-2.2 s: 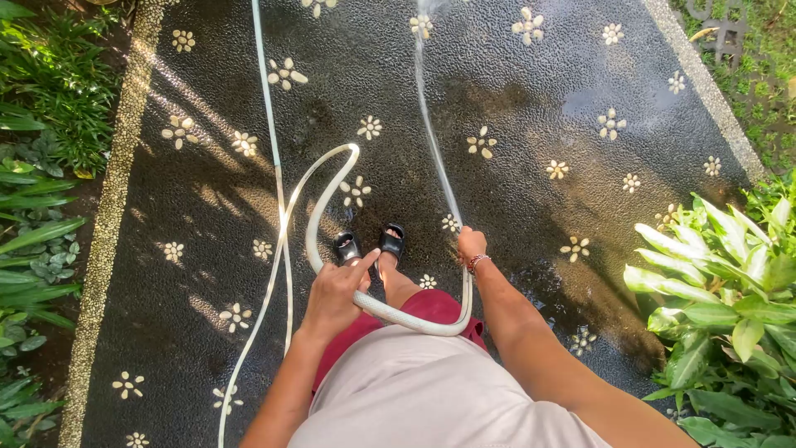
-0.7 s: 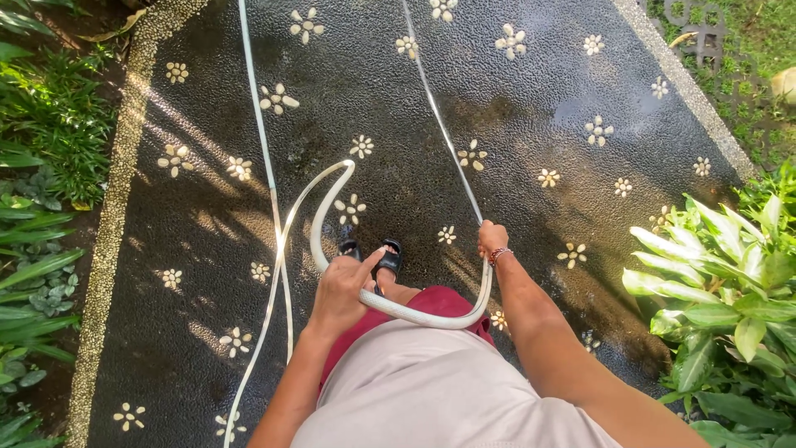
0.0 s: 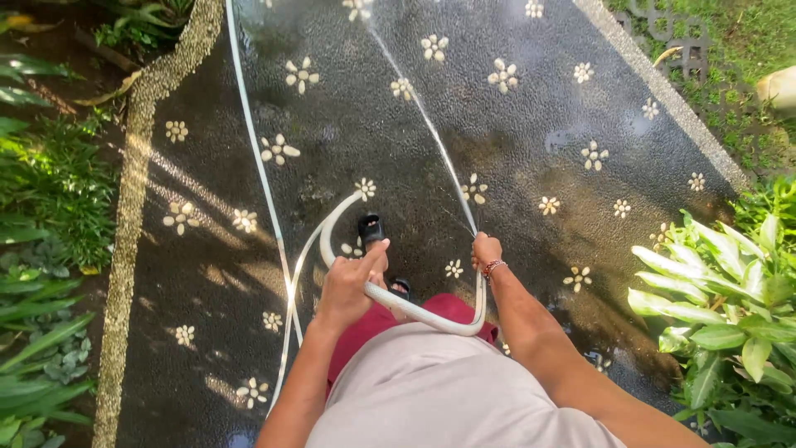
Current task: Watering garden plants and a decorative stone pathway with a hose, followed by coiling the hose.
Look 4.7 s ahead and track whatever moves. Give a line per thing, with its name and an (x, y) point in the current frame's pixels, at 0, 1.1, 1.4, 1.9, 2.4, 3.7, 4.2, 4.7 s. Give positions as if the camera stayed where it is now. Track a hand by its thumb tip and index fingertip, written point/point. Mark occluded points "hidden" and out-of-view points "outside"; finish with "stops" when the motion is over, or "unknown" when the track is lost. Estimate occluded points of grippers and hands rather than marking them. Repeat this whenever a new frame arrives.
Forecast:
white garden hose: (417, 314) (403, 241) (416, 233) (419, 223) (417, 225) (414, 218) (417, 218) (416, 209)
left hand: (378, 274)/(387, 243) (343, 172)/(348, 137) (361, 164)/(367, 126) (365, 152)/(370, 111) (362, 154)/(368, 113) (360, 153)/(365, 111) (361, 152)/(367, 108) (361, 146)/(366, 104)
right hand: (480, 236)/(472, 247) (458, 162)/(450, 175) (470, 151)/(459, 167) (468, 149)/(460, 165) (473, 146)/(465, 158) (481, 136)/(471, 144) (485, 135)/(476, 144) (468, 118)/(461, 129)

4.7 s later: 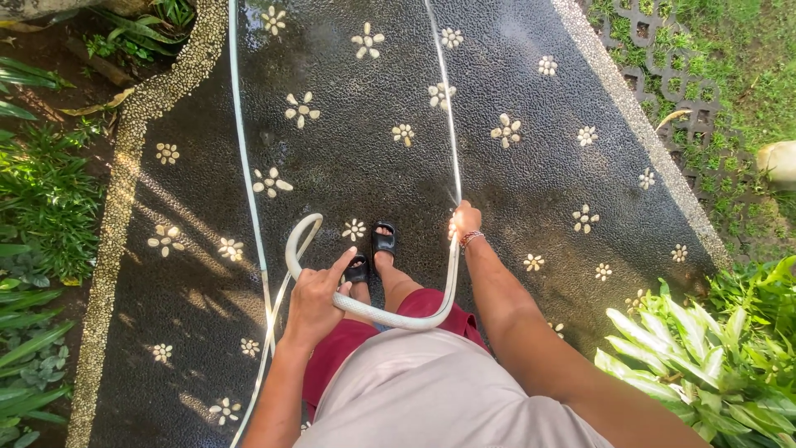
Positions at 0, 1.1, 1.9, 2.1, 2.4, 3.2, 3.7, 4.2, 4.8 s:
white garden hose: (396, 320) (402, 300) (379, 234) (373, 218) (376, 220) (392, 258) (423, 296) (426, 346) (429, 395)
left hand: (345, 283)/(353, 251) (359, 259)/(366, 225) (335, 170)/(345, 130) (327, 153)/(336, 111) (332, 155)/(343, 116) (327, 239)/(317, 201) (375, 291)/(376, 259) (383, 346)/(380, 317) (387, 410)/(383, 387)
right hand: (462, 205)/(454, 215) (481, 194)/(470, 205) (465, 145)/(458, 155) (467, 131)/(460, 142) (475, 139)/(469, 148) (465, 123)/(466, 125) (466, 183)/(463, 195) (482, 238)/(472, 250) (494, 265)/(480, 279)

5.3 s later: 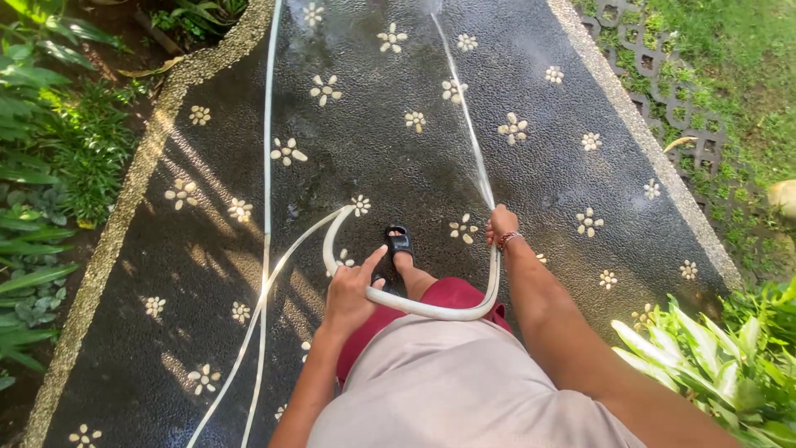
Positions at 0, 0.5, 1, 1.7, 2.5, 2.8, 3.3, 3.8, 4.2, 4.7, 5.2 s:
white garden hose: (423, 310) (428, 292) (423, 289) (427, 300) (423, 306) (418, 306) (422, 302) (424, 293) (417, 273) (405, 246) (368, 177)
left hand: (381, 281)/(384, 247) (384, 261)/(387, 227) (376, 259)/(378, 224) (376, 269)/(374, 235) (372, 281)/(369, 246) (369, 281)/(366, 247) (369, 274)/(367, 241) (373, 259)/(372, 224) (366, 236)/(363, 200) (354, 205)/(350, 169) (311, 116)/(306, 77)
right hand: (500, 207)/(488, 221) (499, 182)/(487, 195) (492, 163)/(482, 177) (463, 218)/(459, 230) (441, 208)/(438, 221) (437, 203)/(434, 217) (471, 207)/(464, 217) (474, 189)/(467, 202) (463, 162)/(455, 179) (471, 149)/(463, 161) (464, 98)/(452, 111)

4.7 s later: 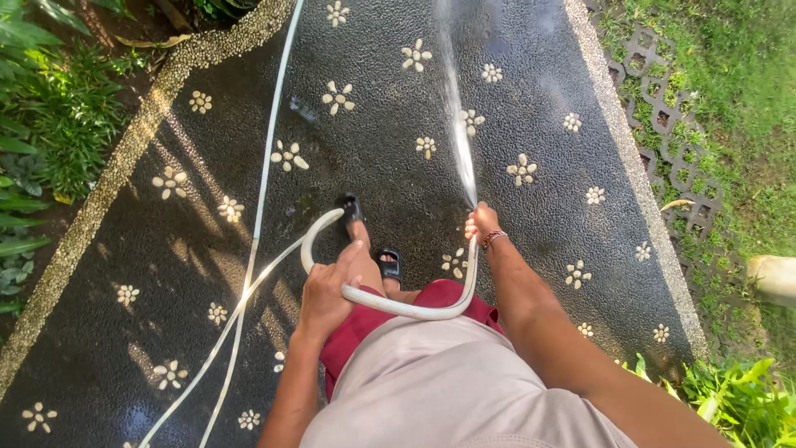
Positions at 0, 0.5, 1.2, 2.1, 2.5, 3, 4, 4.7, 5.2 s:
white garden hose: (400, 309) (374, 231) (354, 168) (365, 116) (350, 104) (310, 113) (348, 80) (373, 116) (375, 111)
left hand: (358, 278)/(359, 244) (326, 177)/(327, 138) (298, 87)/(297, 41) (310, 25)/outside (290, 32)/outside (233, 23)/outside outside (330, 35)/outside (333, 24)/outside
right hand: (481, 203)/(472, 215) (484, 150)/(469, 162) (447, 106)/(438, 116) (467, 47)/(454, 57) (467, 11)/(456, 19) (433, 38)/(422, 44) (455, 29)/(448, 39) (452, 91)/(448, 102) (429, 96)/(424, 107)

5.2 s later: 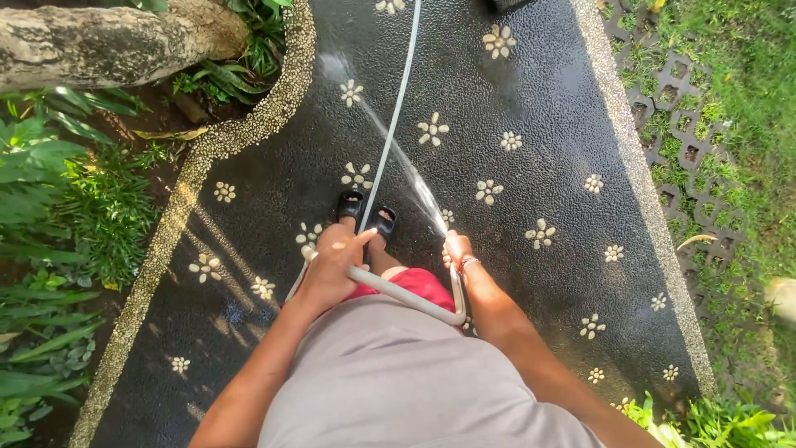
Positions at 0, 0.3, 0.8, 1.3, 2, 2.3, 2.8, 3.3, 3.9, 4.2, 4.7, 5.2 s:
white garden hose: (404, 296) (396, 298) (379, 294) (376, 296) (370, 294) (361, 293) (358, 293) (343, 277) (308, 245) (311, 241) (329, 258) (357, 281)
left hand: (366, 271)/(372, 233) (358, 272)/(367, 229) (331, 265)/(328, 225) (327, 270)/(326, 231) (320, 271)/(316, 233) (314, 270)/(311, 233) (312, 271)/(309, 232) (289, 252)/(282, 212) (246, 213)/(240, 170) (254, 213)/(249, 171) (277, 232)/(274, 192) (288, 284)/(281, 244)
right hand: (451, 230)/(447, 245) (446, 225)/(440, 241) (444, 202)/(432, 217) (433, 202)/(425, 218) (431, 195)/(423, 209) (439, 192)/(429, 205) (447, 178)/(436, 190) (422, 177)/(412, 191) (409, 137)/(398, 151) (418, 122)/(404, 136) (435, 139)/(420, 152) (439, 151)/(435, 167)

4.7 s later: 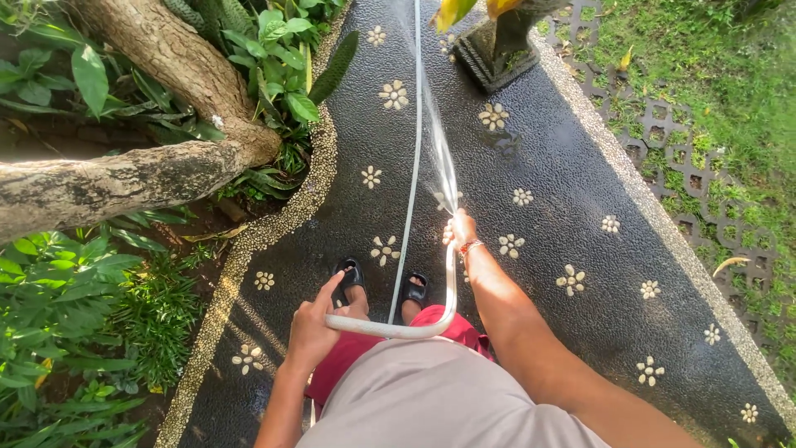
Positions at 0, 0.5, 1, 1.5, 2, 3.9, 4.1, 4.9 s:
white garden hose: (388, 330) (416, 350) outside outside outside outside outside outside
left hand: (346, 311)/(342, 275) (362, 360)/(354, 322) outside/(261, 429) outside outside unknown
right hand: (463, 207)/(452, 220) (467, 216)/(467, 232) (433, 259)/(441, 280) outside outside outside outside outside

